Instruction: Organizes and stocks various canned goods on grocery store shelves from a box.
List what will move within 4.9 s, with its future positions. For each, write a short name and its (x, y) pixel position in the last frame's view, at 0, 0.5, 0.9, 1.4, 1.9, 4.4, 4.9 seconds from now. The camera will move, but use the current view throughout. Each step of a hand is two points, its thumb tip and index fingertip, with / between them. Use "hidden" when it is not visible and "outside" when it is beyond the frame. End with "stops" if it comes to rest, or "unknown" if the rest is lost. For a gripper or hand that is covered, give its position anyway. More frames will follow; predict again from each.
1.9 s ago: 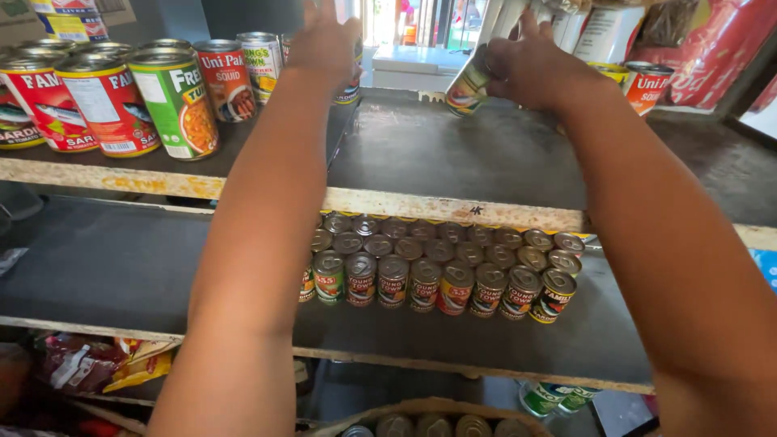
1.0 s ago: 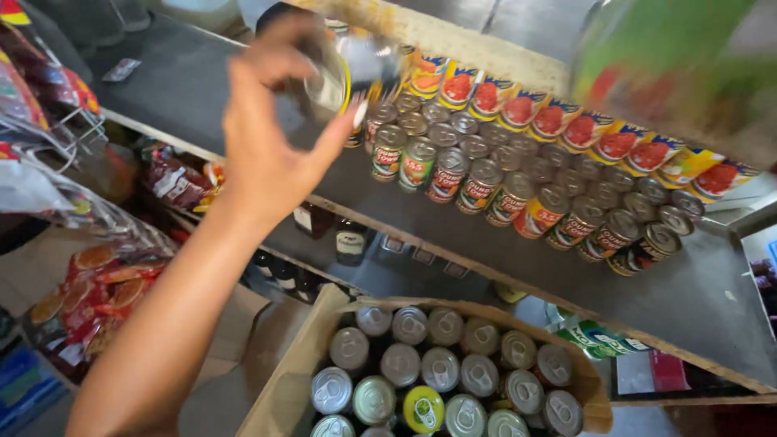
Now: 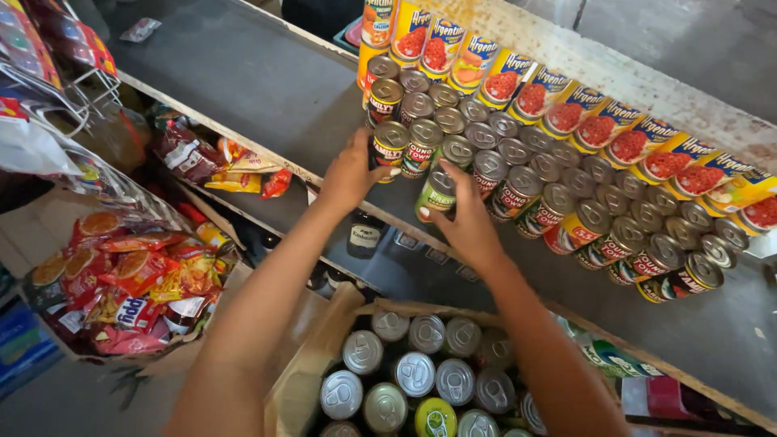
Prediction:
light green label can: (438, 194) (442, 194) (451, 201) (617, 292) (704, 319) hidden hidden
green can with yellow lid: hidden hidden hidden hidden hidden outside (647, 293)
left hand: (391, 172)/(368, 132) (389, 154)/(374, 120) (423, 186)/(413, 158) (566, 311)/(579, 271) (636, 339)/(652, 306) outside (648, 313)/(653, 264)
right hand: (424, 215)/(441, 162) (426, 217)/(467, 178) (434, 223)/(467, 192) (575, 306)/(608, 270) (651, 328)/(701, 322) unknown

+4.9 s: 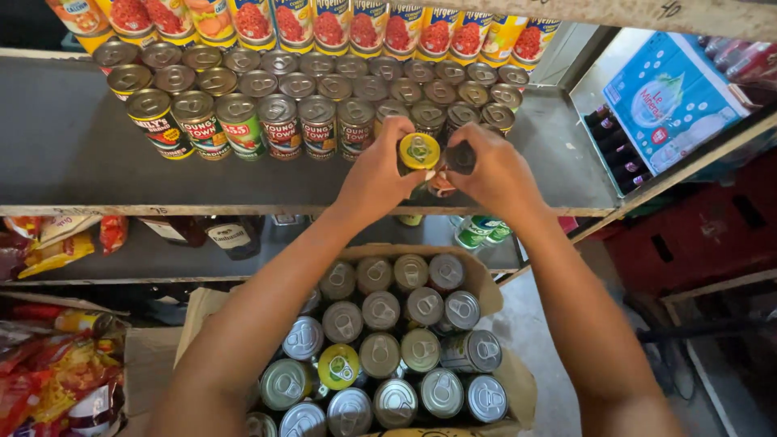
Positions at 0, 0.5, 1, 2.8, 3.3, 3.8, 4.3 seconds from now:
orange Uni Pak squid can: (452, 166) (444, 162) (447, 163) (433, 157) stops
left hand: (429, 174)/(411, 131) (413, 193)/(389, 137) (418, 183)/(392, 142) outside outside unknown
right hand: (448, 175)/(459, 145) (458, 174)/(446, 138) (443, 189)/(463, 186) (518, 28)/(529, 16) outside outside outside

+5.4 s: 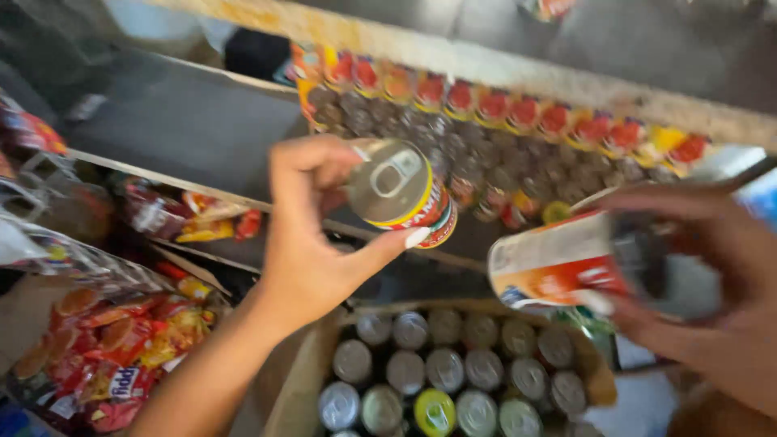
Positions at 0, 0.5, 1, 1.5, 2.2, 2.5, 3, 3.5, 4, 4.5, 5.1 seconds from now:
red Family's sardine can: (404, 194) (502, 215) (503, 217) (493, 209) (493, 210) (482, 216) (447, 234) stops
orange Uni Pak squid can: hidden (546, 237) (531, 238) (520, 226) (522, 220) (512, 224) stops
red Family's sardine can: hidden hidden hidden hidden hidden hidden outside outside (328, 100) (413, 194) (419, 194)
black Family's sardine can: hidden hidden hidden hidden hidden hidden outside outside (418, 111) (448, 209) (450, 203)
left hand: (403, 224)/(335, 155) (505, 234)/(503, 179) (507, 233)/(502, 183) (490, 229)/(477, 186) (483, 229)/(471, 189) (456, 191)/(446, 153) outside outside (321, 155)/(258, 127) (409, 206)/(401, 170) (420, 215)/(411, 167)

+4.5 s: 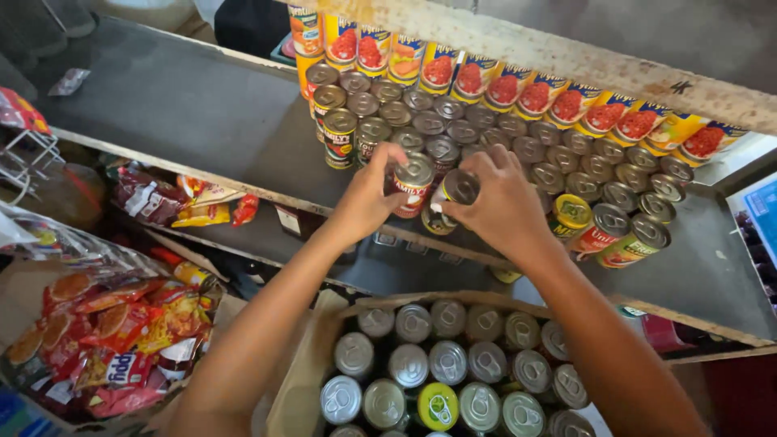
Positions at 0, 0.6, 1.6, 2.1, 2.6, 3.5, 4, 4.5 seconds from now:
black Family's sardine can: outside outside outside outside (22, 10) (337, 171) stops
black Family's sardine can: outside outside outside outside (323, 15) (373, 184) (365, 176) (367, 179)
left hand: (408, 198)/(401, 160) (419, 206)/(412, 157) (259, 20)/outside outside (111, 49)/(7, 43) (335, 187)/(323, 155) (302, 146)/(286, 119) outside
right hand: (444, 209)/(464, 165) (462, 216)/(458, 176) (396, 132)/(389, 74) outside unknown

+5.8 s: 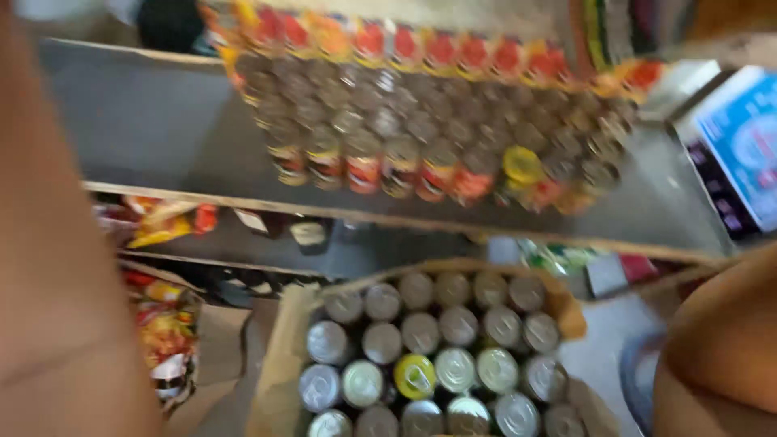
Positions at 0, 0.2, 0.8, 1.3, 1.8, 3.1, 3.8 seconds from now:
black Family's sardine can: hidden hidden (563, 207) (551, 200) (548, 200) (540, 219) (540, 219)
red-label Young's Town can: (676, 138) (723, 178) (599, 222) (580, 212) (573, 216) (576, 195) (576, 195)

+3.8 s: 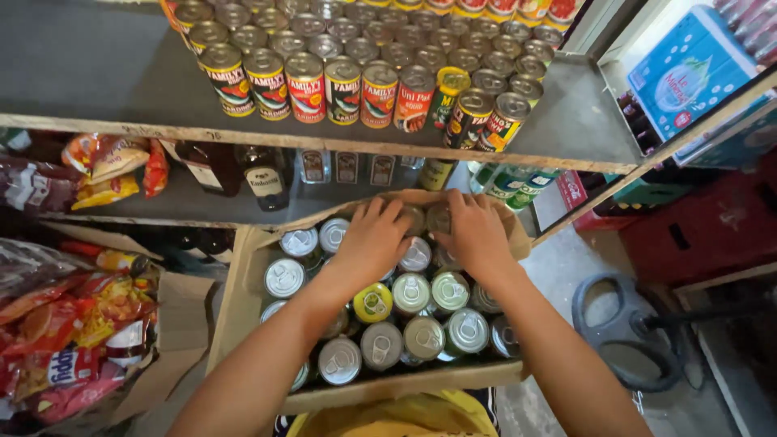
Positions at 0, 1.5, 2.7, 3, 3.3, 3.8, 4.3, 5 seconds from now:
dark green Young's Town can: (410, 220) (435, 114) (433, 111) (441, 112) (439, 112) (439, 115) (442, 113) (428, 119)
left hand: (407, 245)/(408, 219) (440, 147)/(421, 87) (435, 140)/(432, 90) (440, 142)/(437, 90) (431, 138)/(435, 85) (426, 137)/(438, 93) (438, 117)/(447, 86) (396, 221)/(396, 200)
right hand: (436, 237)/(450, 200) (453, 141)/(469, 94) (452, 146)/(460, 97) (455, 140)/(465, 94) (449, 139)/(465, 93) (445, 140)/(465, 94) (445, 140)/(462, 97) (408, 221)/(413, 193)

